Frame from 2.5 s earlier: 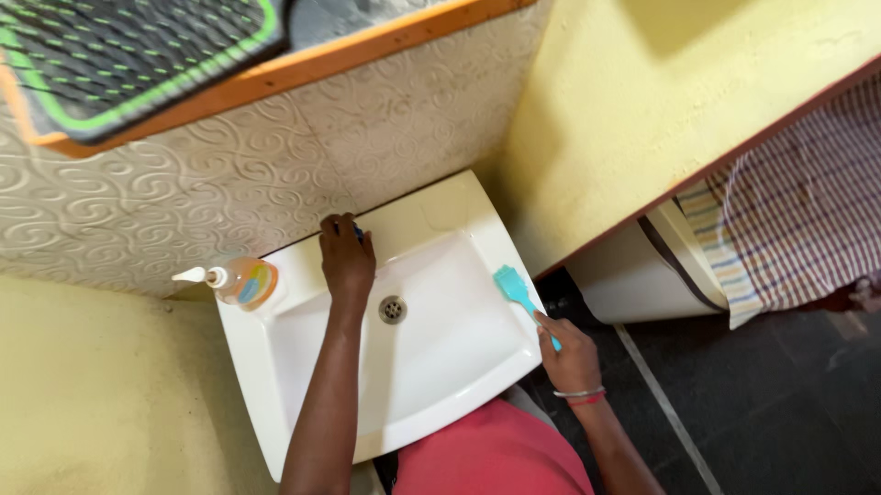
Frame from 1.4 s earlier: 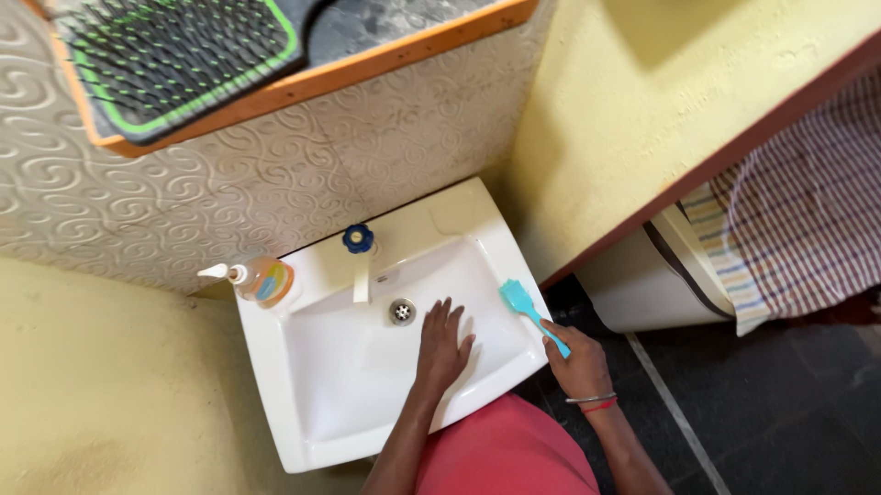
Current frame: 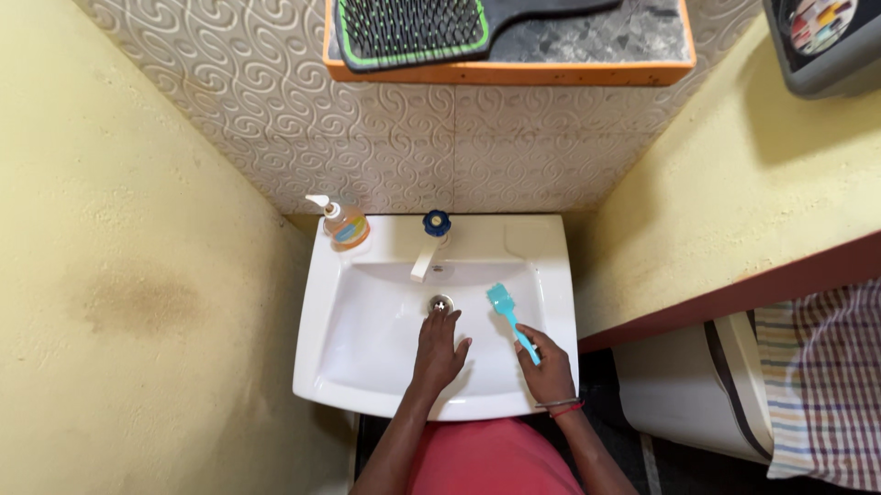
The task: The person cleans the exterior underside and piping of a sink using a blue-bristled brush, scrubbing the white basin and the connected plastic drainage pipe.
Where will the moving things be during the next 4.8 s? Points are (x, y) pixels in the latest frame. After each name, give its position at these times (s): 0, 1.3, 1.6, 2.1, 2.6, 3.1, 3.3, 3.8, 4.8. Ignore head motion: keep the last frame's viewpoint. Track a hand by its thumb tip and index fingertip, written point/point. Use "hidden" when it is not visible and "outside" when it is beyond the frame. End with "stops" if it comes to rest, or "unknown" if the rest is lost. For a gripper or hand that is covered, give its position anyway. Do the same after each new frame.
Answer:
turquoise scrub brush: (511, 319) (508, 314) (512, 298) (492, 281) (445, 263) (521, 248) (511, 234) (455, 226) (539, 239)
dark blue tap knob: (436, 221) (436, 221) (436, 221) (436, 221) (436, 221) (436, 221) (436, 221) (427, 206) (426, 210)
left hand: (468, 340)/(456, 311) (461, 353)/(450, 326) (443, 356)/(432, 329) (442, 343)/(435, 316) (428, 341)/(424, 315) (410, 288)/(411, 275) (423, 243)/(419, 222) (430, 215)/(426, 193) (429, 218)/(426, 195)
right hand: (516, 346)/(518, 325) (512, 339)/(515, 318) (519, 323)/(521, 304) (492, 308)/(502, 287) (452, 292)/(455, 272) (521, 270)/(528, 254) (515, 252)/(521, 239) (460, 248)/(466, 231) (541, 259)/(547, 245)

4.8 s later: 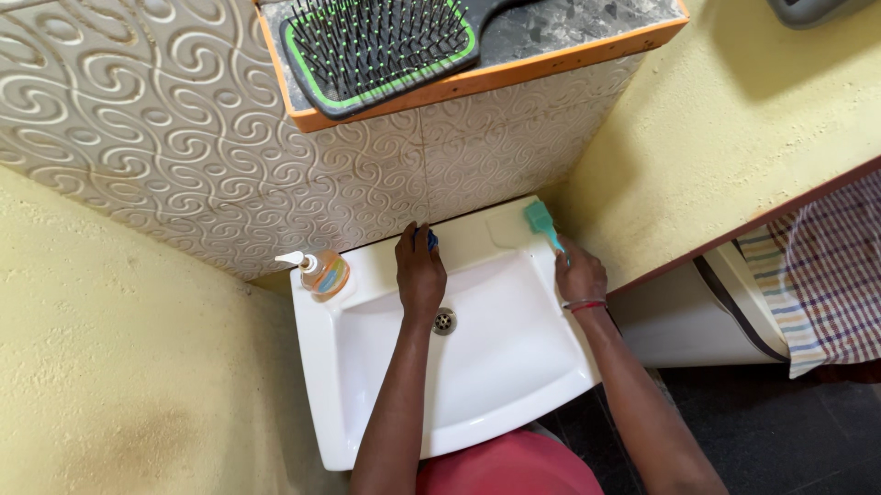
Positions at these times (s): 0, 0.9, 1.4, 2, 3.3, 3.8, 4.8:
turquoise scrub brush: (549, 232) (468, 309) (454, 317) (541, 299) (544, 340) (486, 369) (453, 318)
right hand: (558, 253)/(559, 236) (484, 328)/(480, 316) (471, 330)/(462, 323) (552, 319)/(556, 303) (559, 363)/(550, 344) (505, 377)/(497, 368) (466, 328)/(460, 319)

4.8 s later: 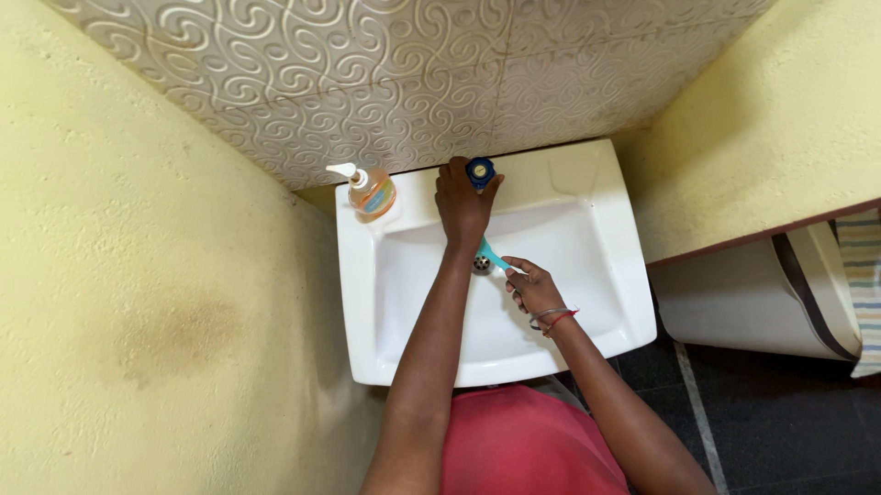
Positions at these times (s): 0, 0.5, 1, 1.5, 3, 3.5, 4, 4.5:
turquoise scrub brush: (496, 260) (490, 263) (558, 280) (589, 302) (611, 386) (639, 369) (668, 361) (652, 375)
left hand: (501, 178)/(469, 164) (505, 178)/(477, 160) (499, 188)/(491, 153) (494, 188)/(486, 150) (454, 469)/(446, 455) (475, 472)/(468, 457) (578, 447)/(572, 429) (583, 441)/(577, 425)
right hand: (507, 271)/(502, 263) (507, 276)/(499, 266) (580, 298)/(571, 282) (605, 321)/(599, 306) (637, 411)/(633, 401) (674, 389)/(666, 380) (701, 381)/(693, 374) (683, 393)/(677, 382)

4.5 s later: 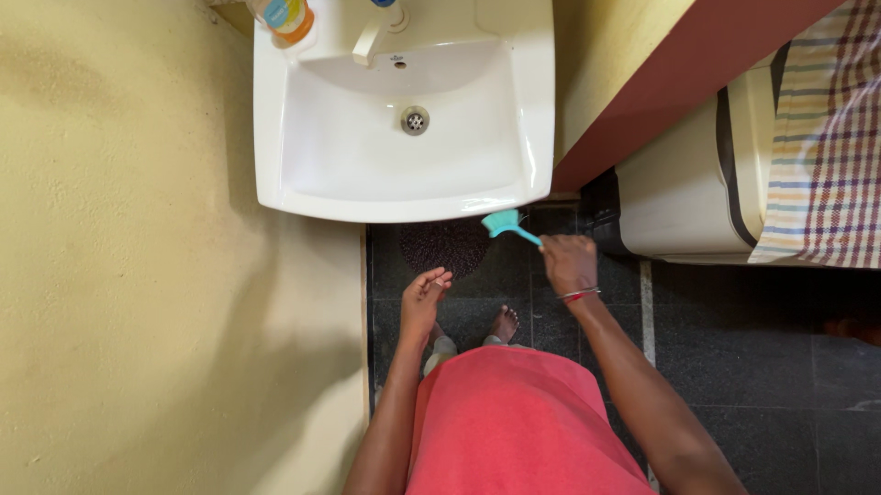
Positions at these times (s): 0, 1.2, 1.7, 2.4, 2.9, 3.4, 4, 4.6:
turquoise scrub brush: (518, 230) (475, 233) (455, 240) (449, 247) (452, 236) (441, 232) (433, 290) (456, 273)
left hand: (440, 279)/(443, 269) (373, 288)/(380, 278) (335, 295)/(343, 287) (280, 312)/(289, 304) (309, 304)/(318, 299) (336, 287)/(342, 281) (374, 324)/(376, 328) (401, 329)/(402, 332)
right hand: (542, 248)/(540, 239) (494, 252)/(495, 245) (471, 261)/(473, 254) (460, 272)/(463, 263) (462, 261)/(465, 252) (440, 249)/(449, 247) (431, 298)/(444, 287) (449, 268)/(460, 261)

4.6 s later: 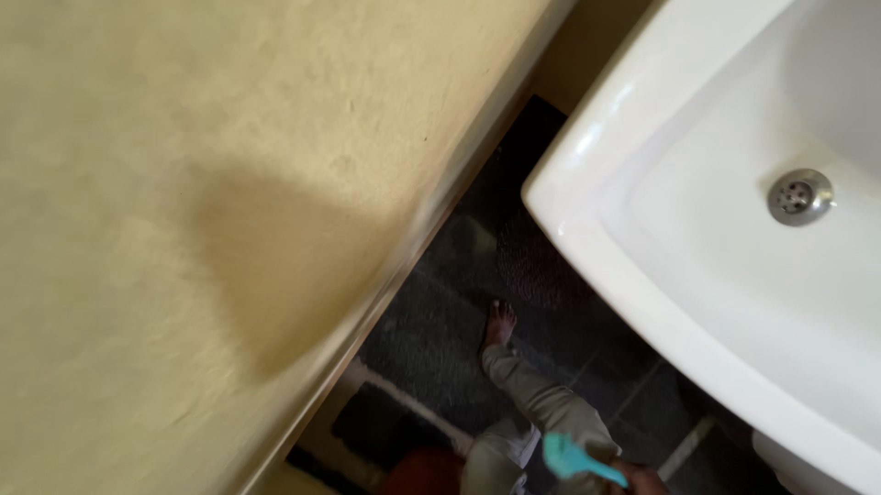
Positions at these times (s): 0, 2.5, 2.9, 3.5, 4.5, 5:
turquoise scrub brush: (586, 463) (659, 413) (621, 418) outside outside outside
right hand: (587, 453)/(600, 446) (637, 442)/(638, 420) (630, 460)/(628, 436) outside outside outside

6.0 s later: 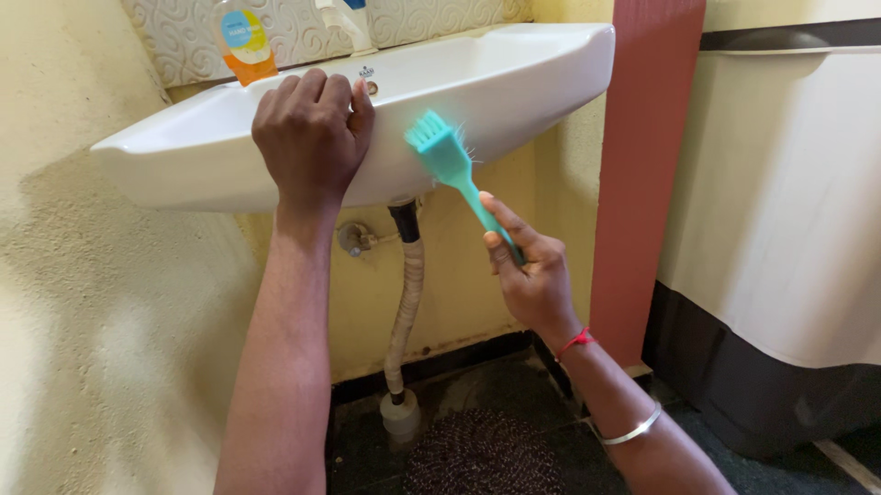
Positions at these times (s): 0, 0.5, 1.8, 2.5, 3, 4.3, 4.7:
turquoise scrub brush: (465, 184) (607, 114) (557, 110) (549, 124) (634, 109) (552, 182) (560, 171)
right hand: (493, 233)/(493, 193) (601, 162)/(614, 131) (569, 165)/(581, 126) (559, 174)/(573, 133) (633, 161)/(645, 131) (547, 218)/(560, 189) (542, 209)/(561, 182)

